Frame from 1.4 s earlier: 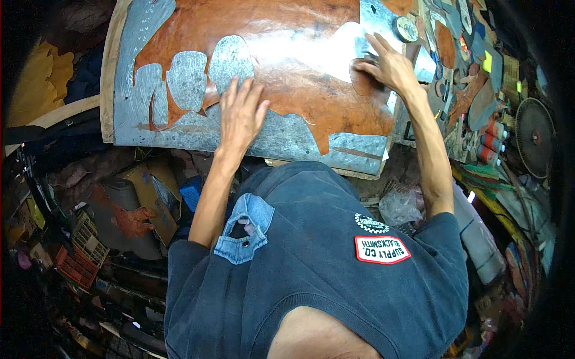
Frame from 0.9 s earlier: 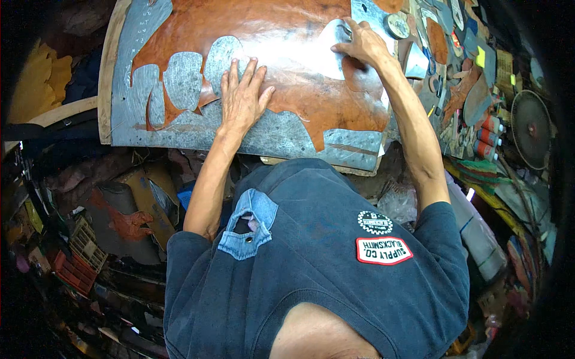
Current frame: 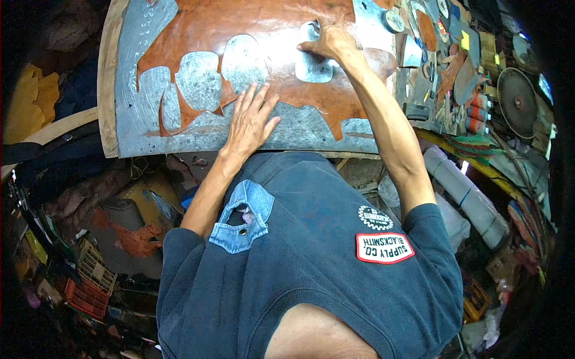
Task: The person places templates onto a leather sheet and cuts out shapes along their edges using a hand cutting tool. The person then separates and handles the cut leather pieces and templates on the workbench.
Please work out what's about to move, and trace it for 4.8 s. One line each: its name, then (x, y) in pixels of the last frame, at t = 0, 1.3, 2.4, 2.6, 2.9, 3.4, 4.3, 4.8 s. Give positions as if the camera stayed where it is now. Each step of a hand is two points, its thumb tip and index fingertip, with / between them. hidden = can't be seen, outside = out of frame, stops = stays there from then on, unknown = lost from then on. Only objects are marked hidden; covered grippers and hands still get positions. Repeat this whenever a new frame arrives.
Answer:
grey metal template: (313, 56) (278, 115) (298, 68) stops
black-handled cutting knife: hidden (317, 136) (329, 90) (324, 85) (322, 84) (321, 82) (323, 101) (326, 99)
left hand: (277, 117)/(275, 94) (264, 144)/(272, 128) (279, 91)/(265, 55) (277, 91)/(264, 53) (273, 106)/(262, 74) (266, 93)/(258, 75) (282, 89)/(275, 54) (283, 87)/(275, 51)
right hand: (301, 48)/(320, 19) (307, 104)/(305, 106) (313, 88)/(319, 79) (310, 89)/(320, 73) (309, 88)/(320, 72) (309, 86)/(320, 69) (310, 103)/(320, 83) (311, 101)/(323, 79)

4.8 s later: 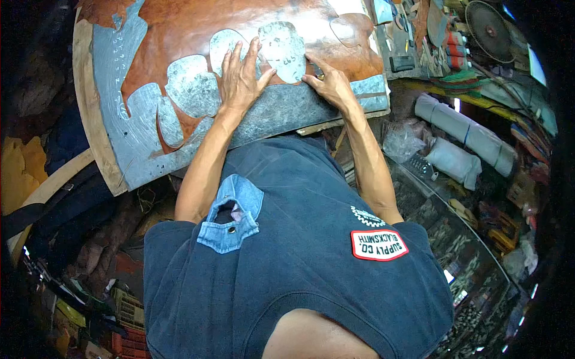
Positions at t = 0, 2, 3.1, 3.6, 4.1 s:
black-handled cutting knife: (317, 72) (270, 58) (268, 55) (277, 67) (279, 75)
right hand: (304, 77)/(308, 54) (272, 65)/(269, 55) (267, 60)/(266, 55) (281, 72)/(277, 65) (286, 81)/(288, 76)

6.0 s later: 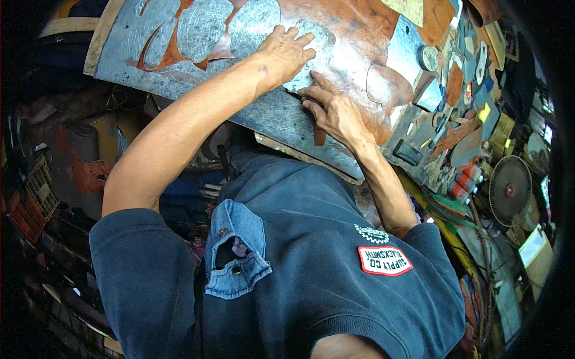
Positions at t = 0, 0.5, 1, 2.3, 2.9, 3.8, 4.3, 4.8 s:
black-handled cutting knife: (305, 101) (312, 98) (312, 92) (343, 50) (295, 38) (299, 40) (302, 26) (306, 20)
left hand: (285, 68)/(308, 53) (284, 70)/(306, 54) (289, 78)/(307, 55) (286, 78)/(301, 65) (292, 82)/(299, 66) (285, 84)/(302, 64) stops
right hand: (309, 104)/(304, 93) (323, 100)/(312, 91) (329, 93)/(318, 87) (351, 48)/(341, 47) (312, 43)/(302, 33) (315, 41)/(307, 35) (319, 19)/(298, 18) (323, 14)/(302, 13)

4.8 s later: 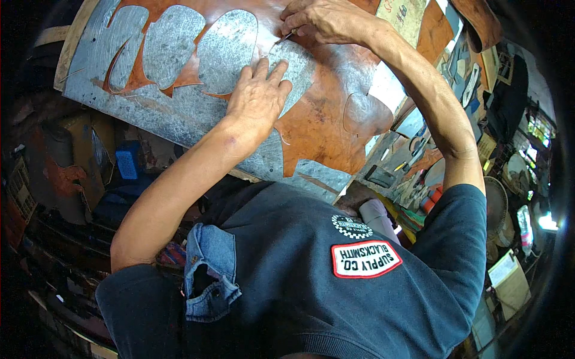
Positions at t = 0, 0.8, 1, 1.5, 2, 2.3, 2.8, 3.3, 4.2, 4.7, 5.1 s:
black-handled cutting knife: (287, 37) (300, 37) (299, 39) (302, 45) (321, 64) (320, 67) (320, 77) (304, 122) (318, 89) (318, 89) (261, 125)
left hand: (258, 104)/(278, 85) (257, 100)/(277, 87) (258, 100)/(277, 86) (259, 99)/(277, 85) (259, 103)/(278, 84) (260, 103)/(287, 80) (260, 107)/(288, 80) (262, 105)/(291, 80) (262, 107)/(288, 80) (237, 123)/(237, 90) (225, 86)/(216, 69)
right hand: (307, 31)/(284, 28) (314, 37)/(295, 29) (313, 40)/(297, 31) (314, 49)/(306, 37) (332, 72)/(326, 61) (330, 75)/(326, 65) (321, 81)/(321, 71) (311, 92)/(314, 86) (328, 97)/(324, 86) (322, 99)/(318, 89) (270, 148)/(267, 127)

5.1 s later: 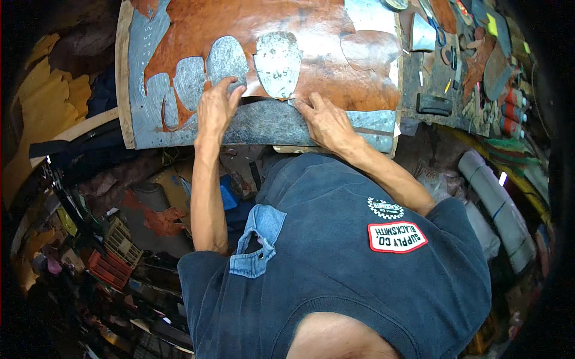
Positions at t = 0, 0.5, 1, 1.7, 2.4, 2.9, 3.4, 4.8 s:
grey metal template: (278, 65) (278, 65) (278, 53) (372, 56) (421, 31) (374, 34) (354, 89) (340, 86)
black-handled cutting knife: (292, 103) (294, 101) (325, 105) (398, 90) (454, 78) (415, 41) (395, 81) (391, 66)
rounded brown leather piece: (370, 50) (370, 50) (370, 50) (370, 50) (370, 50) (370, 50) (370, 50) (354, 53)
rounded brown leather piece: hidden hidden (278, 61) (375, 72) (429, 42) (394, 47) (394, 47) (374, 53)
left hand: (244, 89)/(233, 81) (270, 96)/(271, 102) (276, 72)/(284, 68) (248, 95)/(256, 90) (254, 105)/(242, 90) (256, 104)/(243, 88) (254, 104)/(242, 88) (335, 53)/(332, 40)
right hand: (310, 118)/(298, 102) (302, 116)/(300, 101) (306, 97)/(315, 94) (394, 83)/(400, 76) (442, 56)/(440, 52) (395, 36)/(392, 29) (383, 80)/(379, 69) (381, 63)/(385, 47)

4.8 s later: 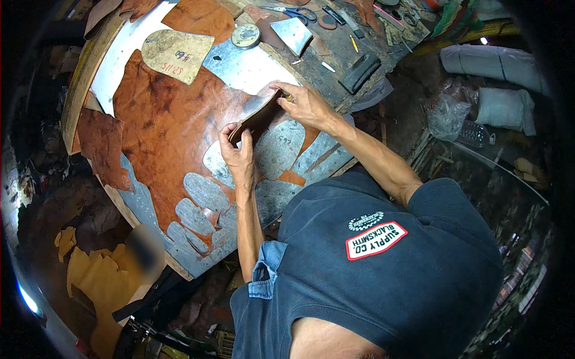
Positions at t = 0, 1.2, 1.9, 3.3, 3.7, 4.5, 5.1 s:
black-handled cutting knife: (287, 97) (311, 74) (315, 78) stops
rounded brown leather piece: (256, 119) (225, 114) (226, 115) (233, 106) (233, 108) (235, 120) (233, 116)
rounded brown leather piece: (253, 115) (221, 112) (216, 115) (219, 111) (217, 113) (224, 115) (223, 110)
short white marking pencil: (328, 67) hidden (230, 107) (233, 100) (236, 111) (301, 24) hidden
left hand: (247, 132)/(237, 125) (221, 114)/(220, 94) (250, 114)/(226, 108) (240, 111)/(223, 106) (233, 114)/(223, 106) (245, 118)/(223, 112) (244, 119)/(221, 111)
right hand: (280, 103)/(272, 87) (326, 68)/(320, 55) (242, 104)/(239, 101) (246, 96)/(241, 95) (245, 107)/(243, 105) (309, 12)/(306, 15) outside

